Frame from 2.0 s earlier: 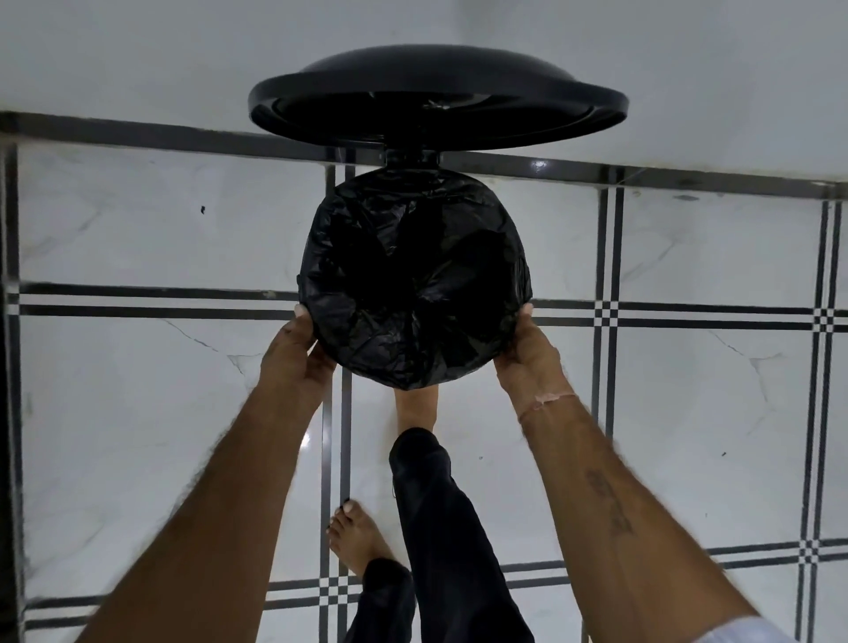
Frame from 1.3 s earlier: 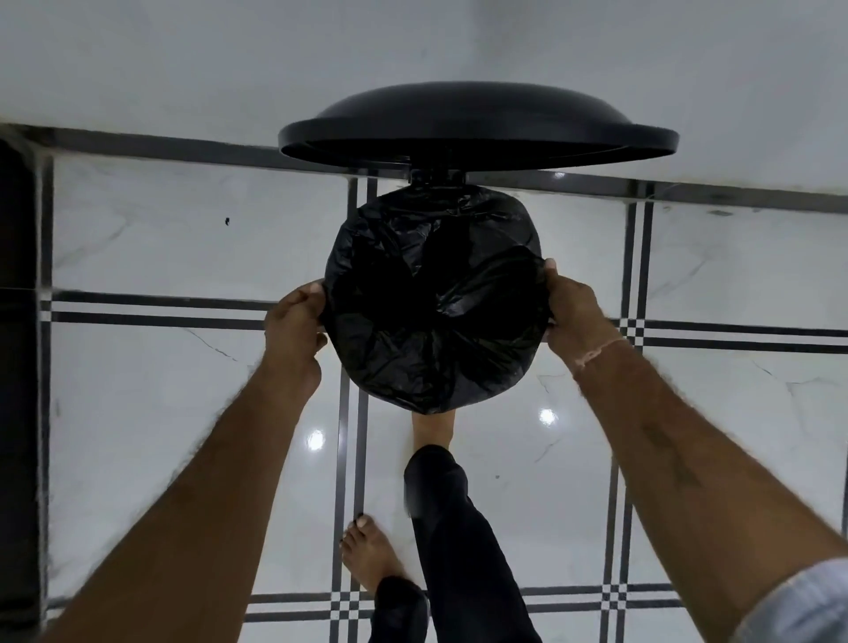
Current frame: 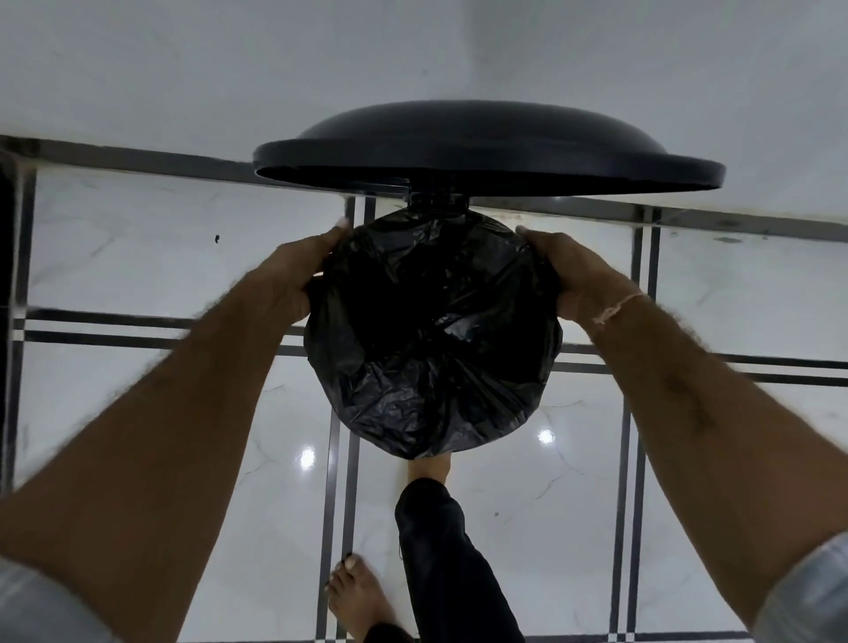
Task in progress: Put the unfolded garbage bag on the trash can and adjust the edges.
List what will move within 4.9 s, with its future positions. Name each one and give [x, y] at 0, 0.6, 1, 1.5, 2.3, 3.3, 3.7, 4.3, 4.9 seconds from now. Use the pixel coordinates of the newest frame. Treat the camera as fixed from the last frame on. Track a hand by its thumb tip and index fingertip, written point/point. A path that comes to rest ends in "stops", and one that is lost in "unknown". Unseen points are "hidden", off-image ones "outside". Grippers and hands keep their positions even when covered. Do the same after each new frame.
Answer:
black garbage bag: [433, 331] [439, 340] [453, 325] [447, 327] [433, 333] [433, 334] [432, 330] [438, 334] [439, 333]
left hand: [354, 225]/[358, 253] [320, 283]/[330, 260] [319, 281]/[332, 258] [317, 282]/[332, 264] [318, 282]/[334, 264] [347, 240]/[359, 259] [358, 224]/[356, 254] [353, 219]/[342, 251] [326, 252]/[342, 261]
right hand: [510, 232]/[504, 254] [371, 284]/[356, 290] [383, 300]/[385, 306] [408, 277]/[413, 272] [445, 324]/[465, 288] [528, 239]/[536, 256] [524, 209]/[518, 235] [566, 261]/[532, 290] [551, 316]/[544, 319]

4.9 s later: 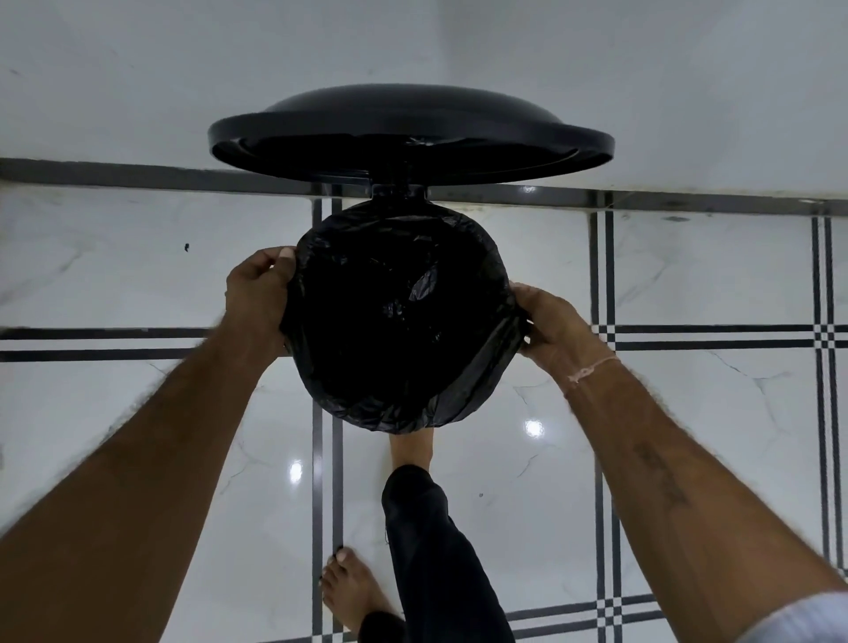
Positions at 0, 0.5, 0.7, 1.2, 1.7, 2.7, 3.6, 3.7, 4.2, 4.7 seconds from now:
left hand: [289, 245]/[304, 252] [286, 266]/[304, 277] [285, 263]/[303, 280] [286, 270]/[302, 278] [340, 199]/[338, 228] [282, 221]/[315, 244] [284, 295]/[310, 298] [267, 294]/[299, 311] [285, 337]/[316, 345] [311, 384]/[344, 379]
right hand: [507, 293]/[500, 296] [514, 337]/[509, 354] [508, 338]/[503, 354] [514, 301]/[514, 305] [442, 203]/[451, 227] [467, 201]/[467, 246] [504, 269]/[487, 289] [524, 292]/[503, 306] [510, 342]/[492, 343] [491, 374]/[469, 376]

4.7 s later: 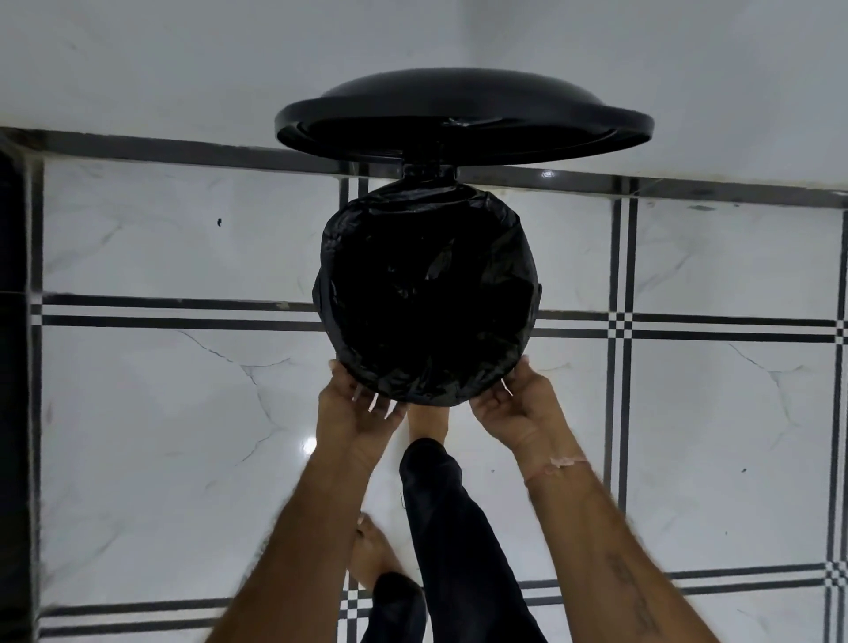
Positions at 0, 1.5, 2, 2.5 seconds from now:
black trash can lid: [464, 118] [464, 118] [464, 118] [456, 137]
left hand: [342, 354]/[372, 352] [348, 360]/[368, 349] [333, 333]/[351, 340] [345, 55]/[334, 100]
right hand: [512, 353]/[490, 353] [506, 351]/[482, 344] [534, 341]/[516, 335] [601, 56]/[599, 86]

